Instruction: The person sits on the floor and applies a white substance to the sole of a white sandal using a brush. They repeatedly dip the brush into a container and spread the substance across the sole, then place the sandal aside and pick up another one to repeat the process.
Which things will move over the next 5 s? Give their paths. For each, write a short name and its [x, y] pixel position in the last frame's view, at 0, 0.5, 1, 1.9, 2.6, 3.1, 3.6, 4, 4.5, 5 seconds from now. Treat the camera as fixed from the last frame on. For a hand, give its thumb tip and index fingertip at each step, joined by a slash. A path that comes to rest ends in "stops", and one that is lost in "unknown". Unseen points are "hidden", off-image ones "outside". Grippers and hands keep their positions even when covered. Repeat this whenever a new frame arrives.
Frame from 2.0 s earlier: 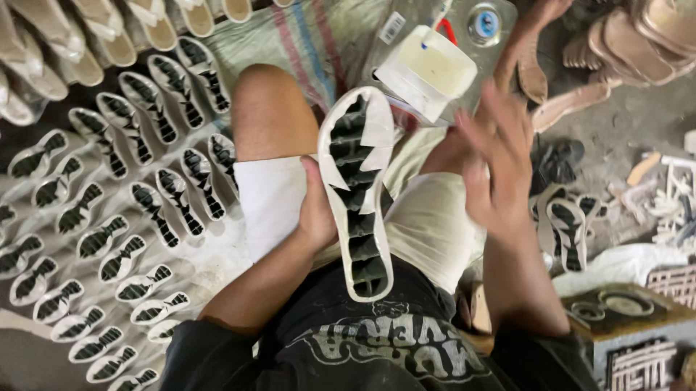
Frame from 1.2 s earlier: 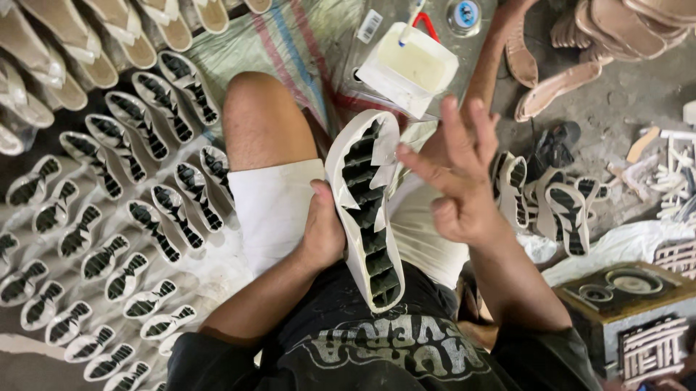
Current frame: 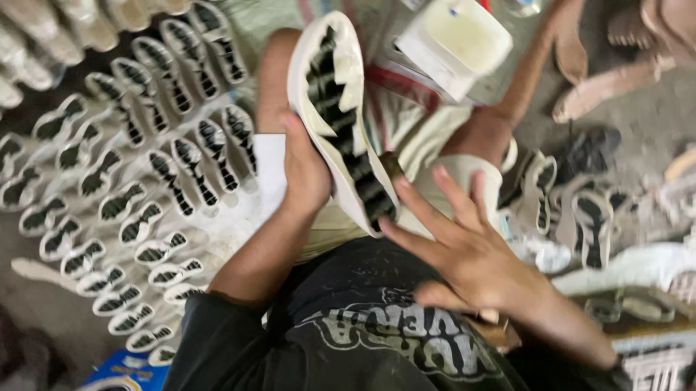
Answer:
white wedge sandal sole with black ribs: [339, 122] [258, 141] [283, 135] hidden hidden hidden [343, 82] stops
white wedge sandal sole with black ribs: [535, 190] [535, 190] [535, 190] [535, 190] [535, 190] [535, 190] outside [640, 327] [554, 337] [613, 350]
square metal tin with red handle: [457, 46] [457, 46] [457, 46] [457, 46] [611, 57] [608, 17] outside [602, 22] [606, 83] [577, 99]
left hand: [282, 119]/[315, 86] [248, 137]/[270, 140] [276, 166]/[291, 155] outside [505, 16]/[496, 23] outside outside outside [570, 32]/[550, 39] [562, 56]/[541, 56]
right hand: [420, 292]/[390, 216] [581, 254]/[559, 198] [549, 214]/[519, 174] [553, 251]/[599, 267] [535, 240]/[582, 253] [544, 241]/[596, 241] [502, 254]/[544, 269] [451, 296]/[486, 301] [439, 287]/[475, 306] [464, 289]/[492, 324]

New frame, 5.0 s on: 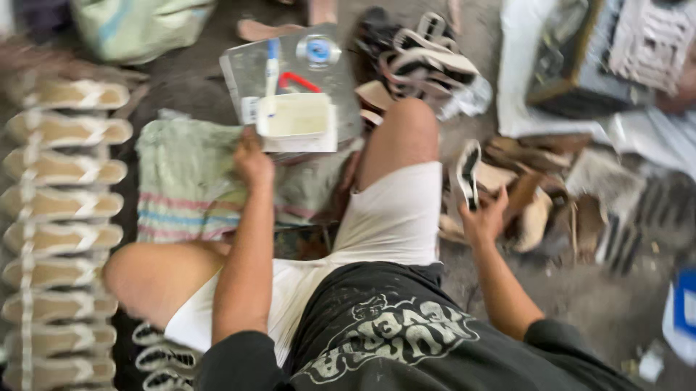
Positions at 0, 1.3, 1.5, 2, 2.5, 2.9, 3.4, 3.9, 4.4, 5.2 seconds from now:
white wedge sandal sole with black ribs: [467, 179] [386, 120] [335, 147] [275, 158] [233, 226] [255, 260] [195, 238] [145, 226] [146, 222] [197, 247]
left hand: [246, 127]/[251, 129] [350, 116]/[328, 74] [333, 140]/[324, 105] [336, 198]/[348, 160] [247, 222]/[274, 199] [284, 240]/[326, 229] [285, 232]/[309, 203] [297, 237]/[312, 203] [294, 238]/[310, 206] [277, 238]/[290, 200]
right hand: [461, 201]/[507, 179] [399, 207]/[455, 137] [408, 221]/[432, 148] [386, 221]/[427, 169] [372, 164]/[363, 129] [332, 113]/[330, 112] [347, 180]/[318, 170] [343, 227]/[320, 208] [345, 209]/[323, 173] [365, 252]/[331, 235]

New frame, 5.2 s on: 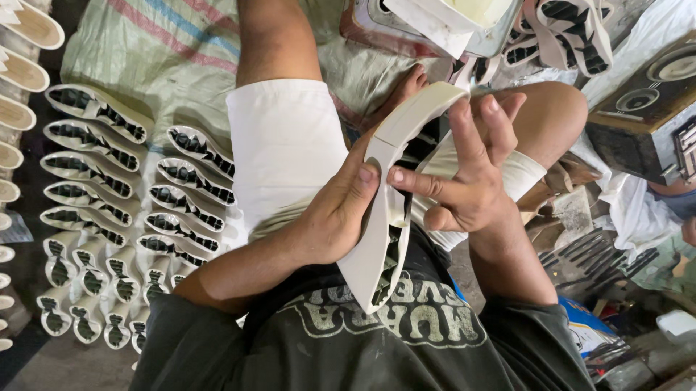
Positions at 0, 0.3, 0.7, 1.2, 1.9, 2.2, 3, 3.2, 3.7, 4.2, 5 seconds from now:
white wedge sandal sole with black ribs: [389, 201] [391, 188] [369, 146] [340, 114] [378, 120] [371, 122] [368, 124] [369, 124] [313, 95] [326, 88] [377, 149]
left hand: [369, 165]/[395, 113] [364, 163]/[388, 112] [333, 114]/[361, 105] [314, 122]/[331, 86] [353, 139]/[357, 86] [346, 131]/[346, 84] [340, 125]/[349, 83] [339, 126]/[351, 86] [324, 122]/[298, 79] [289, 157]/[299, 76] [339, 194]/[371, 118]
right hand: [428, 233]/[391, 178] [433, 254]/[389, 197] [504, 128]/[453, 101] [498, 27]/[487, 42] [436, 237]/[378, 194] [422, 263]/[378, 207] [410, 276]/[380, 221] [409, 269]/[377, 216] [519, 20]/[494, 16] [538, 54]/[508, 53] [426, 232]/[385, 142]

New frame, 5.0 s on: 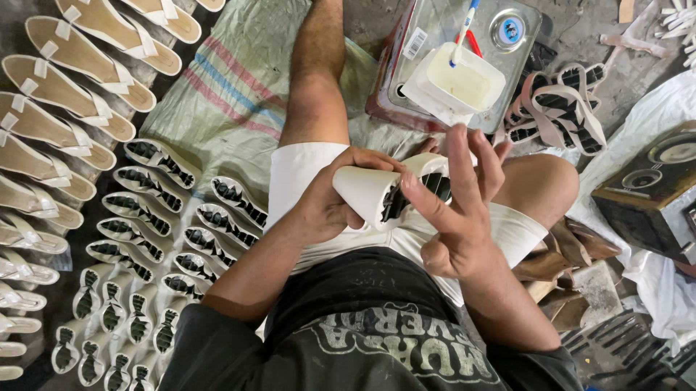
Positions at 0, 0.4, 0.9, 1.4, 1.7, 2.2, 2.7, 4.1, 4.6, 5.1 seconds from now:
white wedge sandal sole with black ribs: [389, 190] [385, 205] [387, 198] [359, 175] [347, 170] [384, 220] [388, 219] [366, 152] [396, 161] [409, 169]
left hand: [358, 221]/[385, 168] [360, 211]/[389, 179] [338, 213]/[395, 185] [318, 119]/[365, 130] [332, 140]/[358, 151] [373, 167]/[386, 134] [373, 175]/[381, 133] [330, 150]/[372, 151] [356, 162]/[370, 123] [366, 175]/[377, 132]
right hand: [427, 254]/[396, 185] [419, 267]/[393, 191] [423, 281]/[380, 213] [501, 77]/[484, 78] [486, 94]/[482, 102] [461, 197]/[417, 155] [433, 230]/[400, 183] [472, 76]/[470, 73] [465, 191]/[421, 151] [422, 247]/[391, 188]

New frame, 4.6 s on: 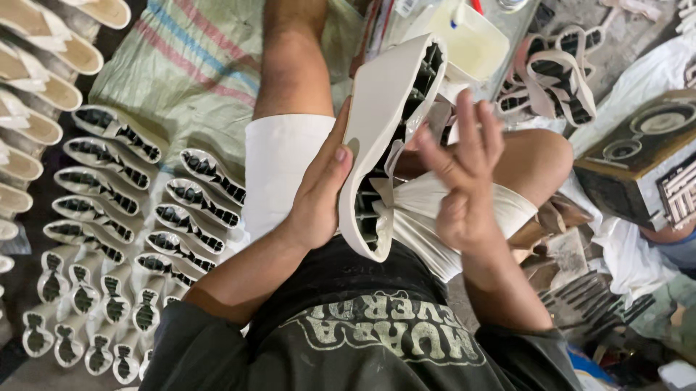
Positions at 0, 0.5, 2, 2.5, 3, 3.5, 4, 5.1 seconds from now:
white wedge sandal sole with black ribs: [386, 143] [400, 154] [392, 148] [384, 153] [383, 152] [414, 171] [349, 153] [385, 171]
left hand: [342, 145]/[358, 99] [353, 161]/[366, 110] [347, 149]/[361, 111] [344, 142]/[363, 113] [341, 138]/[370, 118] [321, 109]/[401, 150] [292, 132]/[343, 102] [342, 140]/[378, 123]
right hand: [460, 179]/[413, 133] [412, 239]/[380, 173] [413, 303]/[373, 250] [411, 314]/[377, 251] [442, 270]/[449, 216] [475, 181]/[550, 82] [413, 220]/[500, 170] [408, 201]/[399, 133]

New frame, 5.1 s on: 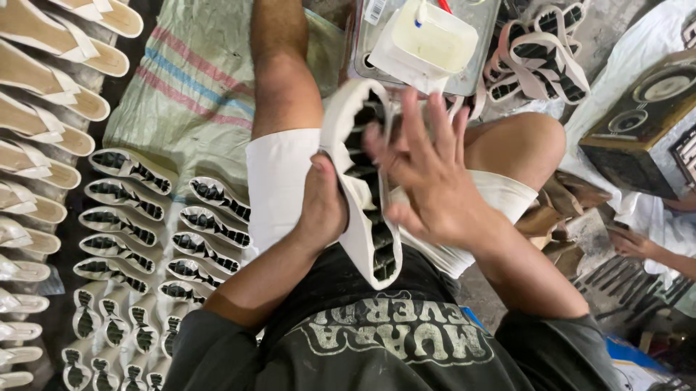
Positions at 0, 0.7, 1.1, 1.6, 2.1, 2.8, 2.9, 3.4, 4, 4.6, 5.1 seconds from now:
white wedge sandal sole with black ribs: [363, 182] [341, 199] [386, 148] [208, 166] [93, 174] [99, 121] [99, 121] [99, 121] hidden hidden hidden
left hand: [319, 159]/[356, 134] [339, 145]/[394, 181] [296, 165]/[362, 159] [231, 201]/[236, 190] [120, 159]/[117, 170] [220, 150]/[187, 130] [285, 191]/[251, 145] [386, 170]/[388, 124] [441, 231]/[456, 176] [372, 198]/[386, 176] [348, 171]/[356, 162]
right hand: [389, 208]/[374, 142] [422, 200]/[460, 64] [451, 150]/[476, 49] [534, 83]/[561, 50] [595, 55]/[633, 59] [294, 127]/[289, 100] [302, 135]/[286, 96] [400, 201]/[458, 127] [591, 192]/[645, 172] [564, 117]/[624, 133] [531, 120]/[587, 82]

